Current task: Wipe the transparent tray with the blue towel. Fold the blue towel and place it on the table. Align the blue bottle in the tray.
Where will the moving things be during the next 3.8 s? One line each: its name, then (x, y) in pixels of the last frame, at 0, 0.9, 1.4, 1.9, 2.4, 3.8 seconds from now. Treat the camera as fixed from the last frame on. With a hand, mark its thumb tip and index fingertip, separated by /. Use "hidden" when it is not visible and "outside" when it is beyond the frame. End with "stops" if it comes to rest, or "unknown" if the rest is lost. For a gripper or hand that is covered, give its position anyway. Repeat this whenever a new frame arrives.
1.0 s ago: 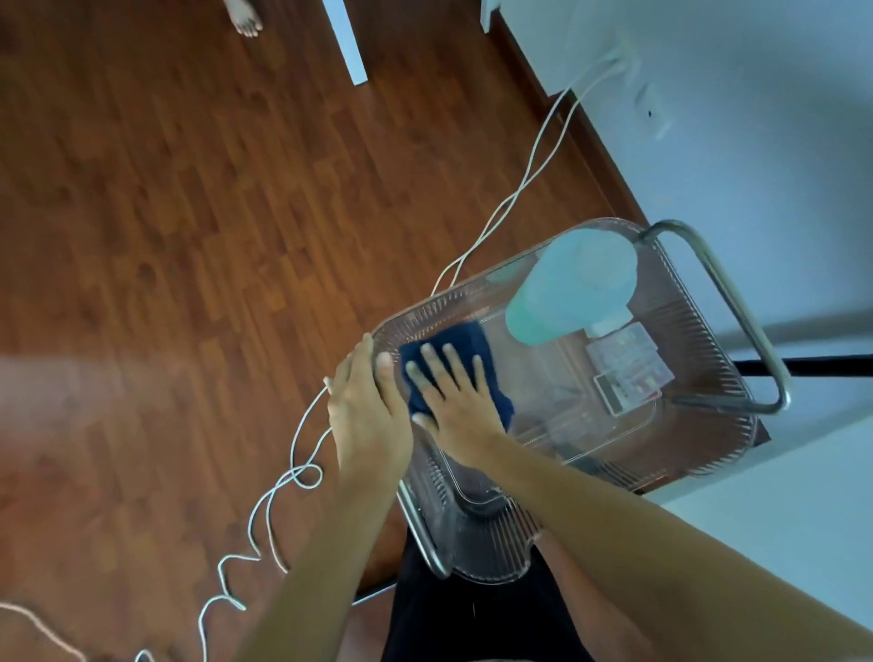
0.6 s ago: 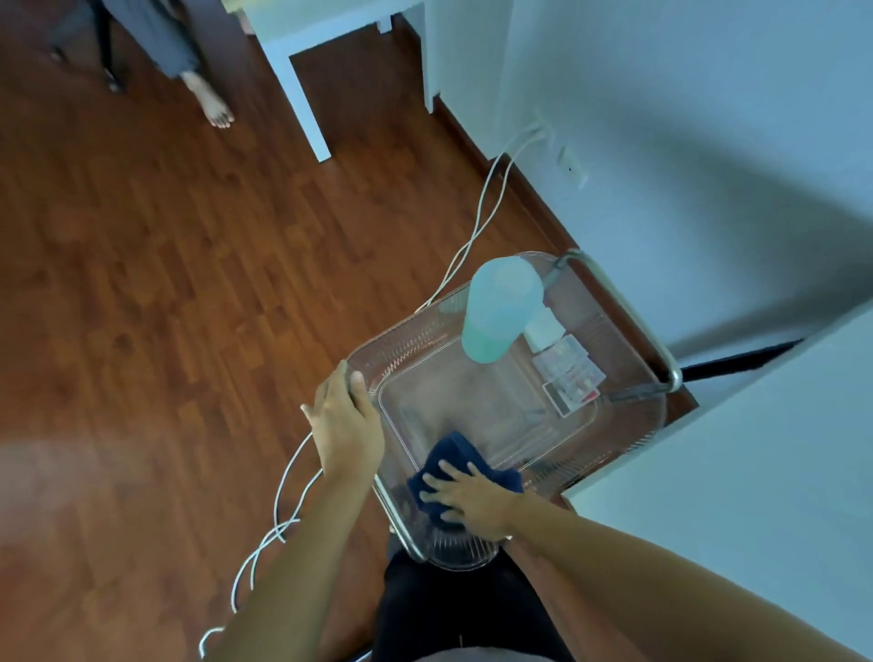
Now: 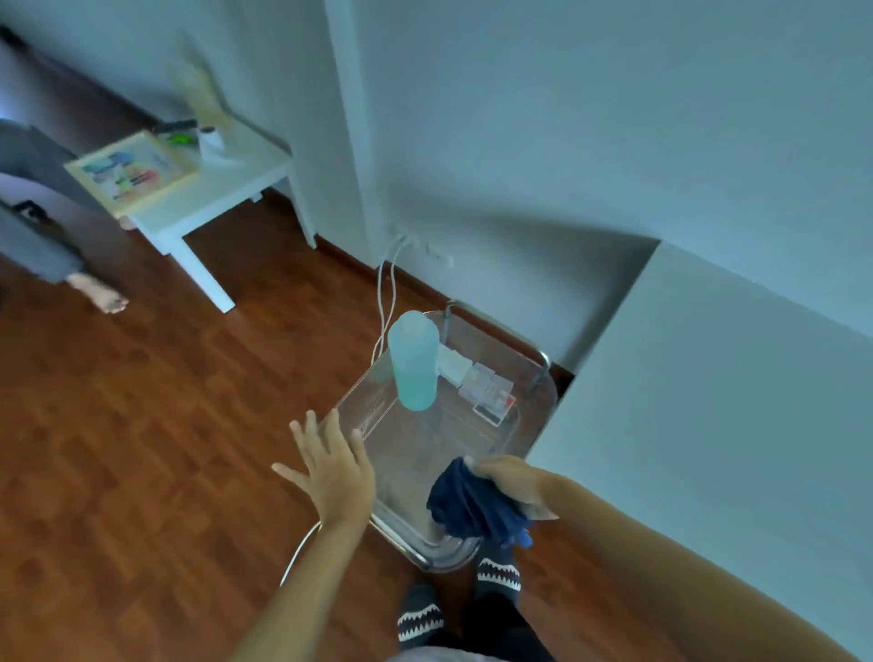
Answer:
blue towel: (473, 504) (699, 458) (729, 463) (662, 533) (652, 540) (652, 540)
light blue plastic bottle: (415, 359) (415, 359) (415, 359) (415, 359) (415, 359) (412, 377)
left hand: (353, 431)/(338, 417) (809, 440)/(805, 441) (775, 438)/(781, 442) (682, 550)/(709, 513) (659, 544)/(677, 488) (403, 361)/(380, 347)
right hand: (460, 458)/(455, 489) (847, 502)/(835, 522) outside/(859, 491) (755, 602)/(755, 549) (719, 561)/(729, 513) (430, 345)/(430, 338)

